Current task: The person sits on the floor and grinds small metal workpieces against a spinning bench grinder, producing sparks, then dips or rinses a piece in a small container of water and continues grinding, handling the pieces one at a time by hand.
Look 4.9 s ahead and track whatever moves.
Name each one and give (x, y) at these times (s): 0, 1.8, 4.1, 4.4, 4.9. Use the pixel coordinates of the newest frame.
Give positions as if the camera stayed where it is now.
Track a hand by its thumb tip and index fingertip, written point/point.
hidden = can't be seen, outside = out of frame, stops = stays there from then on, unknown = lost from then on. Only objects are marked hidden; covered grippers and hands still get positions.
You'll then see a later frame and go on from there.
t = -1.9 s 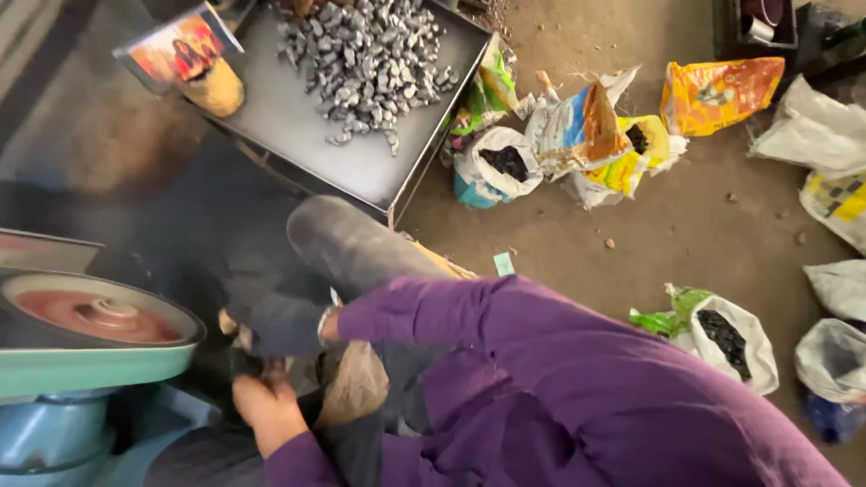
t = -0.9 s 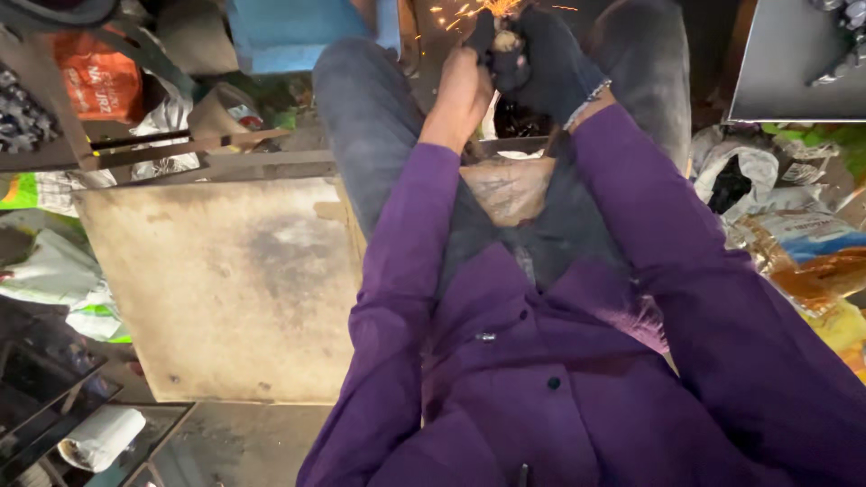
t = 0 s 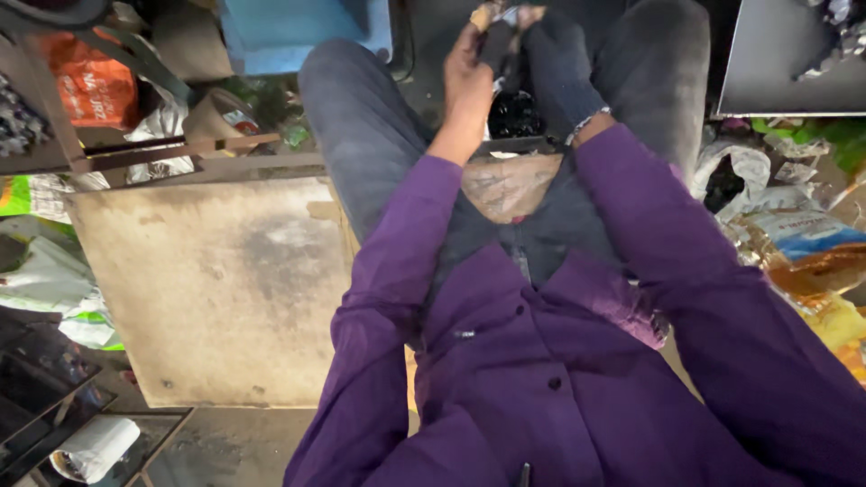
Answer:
small metal workpiece: hidden (534, 9) (515, 26) (495, 29) hidden
left hand: (492, 55)/outside (493, 80)/(491, 27) (495, 55)/(494, 9) (480, 36)/(493, 5) (514, 145)/(533, 104)

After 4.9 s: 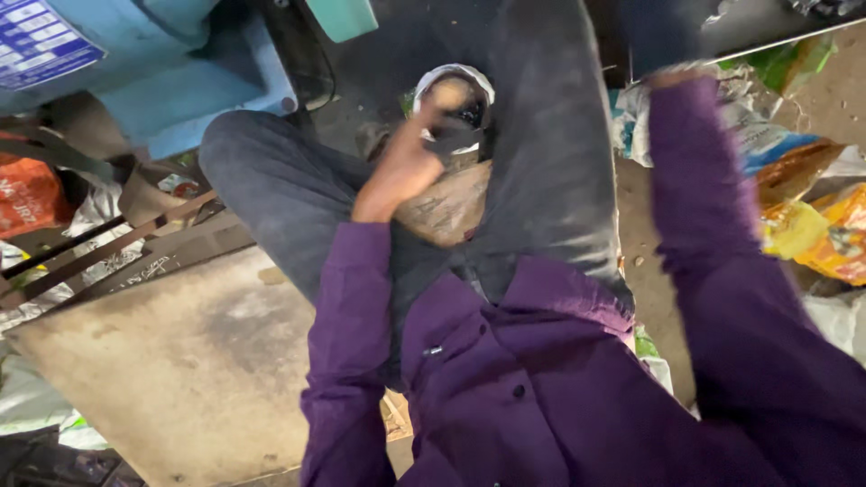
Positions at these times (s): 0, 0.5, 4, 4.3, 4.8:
left hand: (446, 157)/(453, 112) (413, 98)/(390, 46) (417, 83)/(425, 61) (365, 87)/(361, 64) (366, 57)/(381, 41)

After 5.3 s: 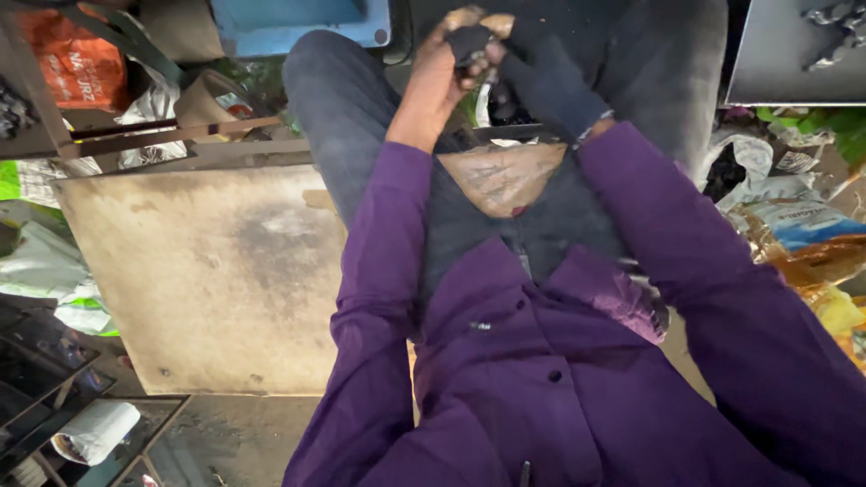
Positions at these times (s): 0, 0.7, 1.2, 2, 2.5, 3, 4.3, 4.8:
small metal workpiece: (487, 37) (491, 14) (490, 13) outside hidden hidden hidden hidden
small metal workpiece: hidden hidden hidden hidden hidden hidden (485, 24) (501, 9)
left hand: (473, 36)/(474, 12) (475, 36)/outside (478, 26)/outside (486, 23)/outside (508, 73)/(510, 29) (524, 51)/(534, 28) (461, 23)/outside (489, 23)/outside
right hand: (495, 47)/(494, 24) (501, 25)/(511, 17) (491, 51)/(499, 23) (506, 19)/(501, 25) (572, 12)/outside outside (509, 20)/(504, 21) (508, 16)/(504, 36)

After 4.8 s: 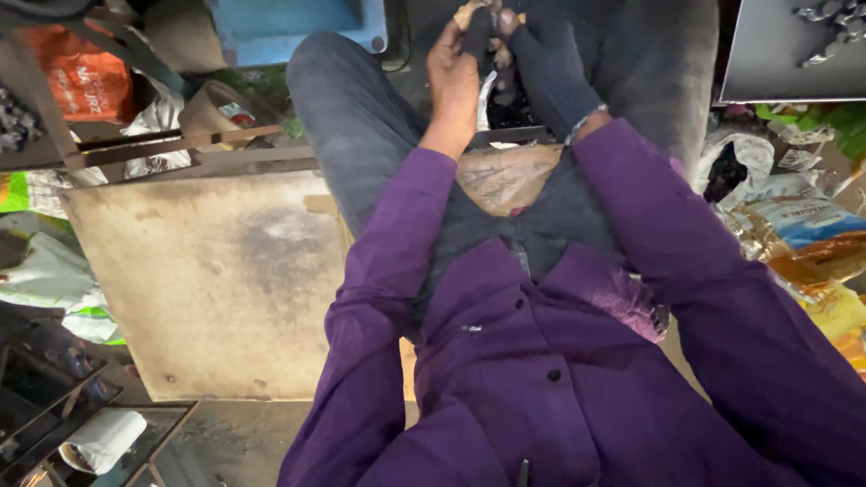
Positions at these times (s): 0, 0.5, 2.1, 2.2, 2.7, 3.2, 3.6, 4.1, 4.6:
small metal workpiece: (494, 12) (512, 5) hidden hidden hidden hidden hidden hidden hidden
small metal workpiece: hidden hidden hidden hidden hidden (482, 32) (467, 34) outside outside
left hand: (484, 26)/outside (487, 7)/outside (535, 138)/(558, 116) (546, 123)/(567, 105) (528, 79)/(551, 44) (471, 16)/outside (462, 23)/(484, 6) (475, 15)/outside (474, 13)/outside
right hand: (501, 18)/(498, 38) outside unknown

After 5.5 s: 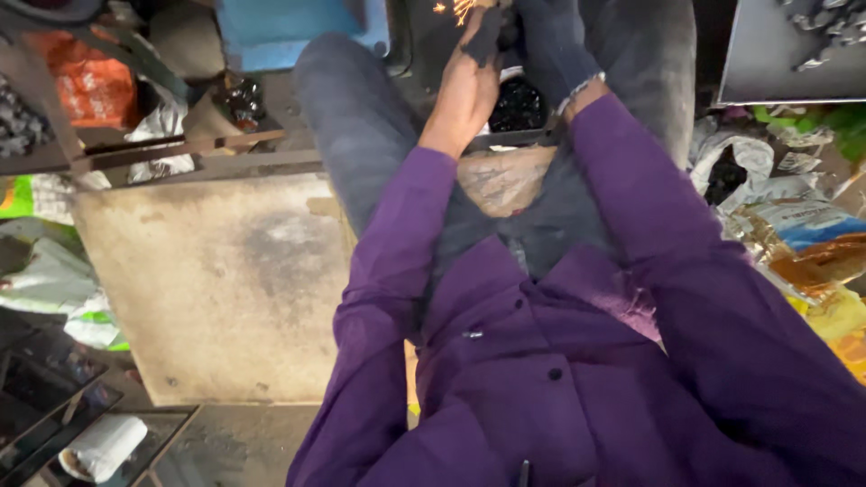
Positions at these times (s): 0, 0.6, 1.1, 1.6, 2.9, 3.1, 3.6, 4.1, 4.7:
small metal workpiece: (485, 1) (478, 0) (534, 46) (580, 181) hidden hidden hidden hidden hidden
small metal workpiece: hidden hidden hidden hidden outside (486, 45) (478, 8) (480, 20) (497, 11)
left hand: (489, 12)/outside (470, 41)/outside (502, 93)/(508, 42) (568, 192)/(558, 173) (487, 93)/(495, 37) (470, 50)/(467, 16) (461, 22)/(484, 14) (465, 38)/(472, 22) (486, 38)/outside
right hand: outside (490, 28)/(484, 29) (627, 10)/outside (576, 204)/(598, 161) outside (504, 42)/(496, 36) (484, 14)/(477, 25) (493, 41)/(496, 29) (517, 15)/(513, 30)

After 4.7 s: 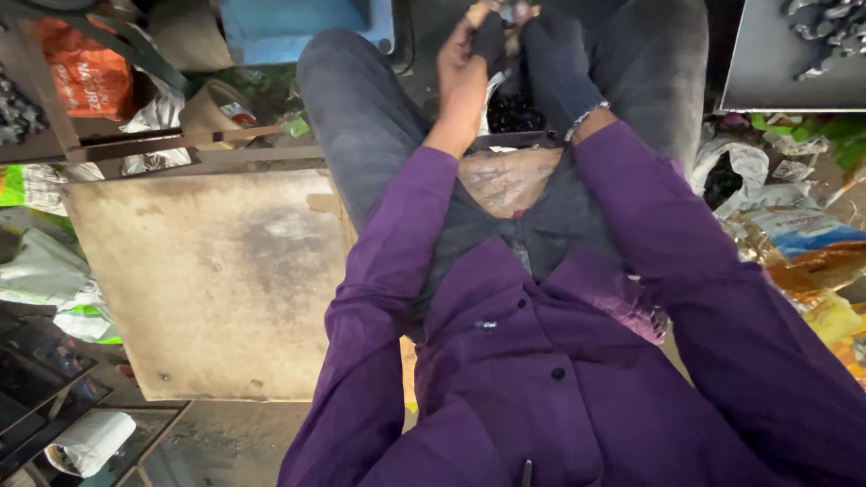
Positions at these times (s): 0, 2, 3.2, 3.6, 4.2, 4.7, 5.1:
small metal workpiece: hidden hidden outside (486, 46) (498, 24) outside outside
left hand: (493, 37)/outside (496, 66)/(512, 39) (491, 8)/outside (475, 23)/(478, 4) (483, 21)/(490, 2) (494, 17)/outside (485, 26)/outside
right hand: (526, 16)/(521, 31) outside (503, 4)/(495, 16) (496, 34)/(487, 35) (508, 21)/(510, 22) outside (506, 23)/(501, 34)

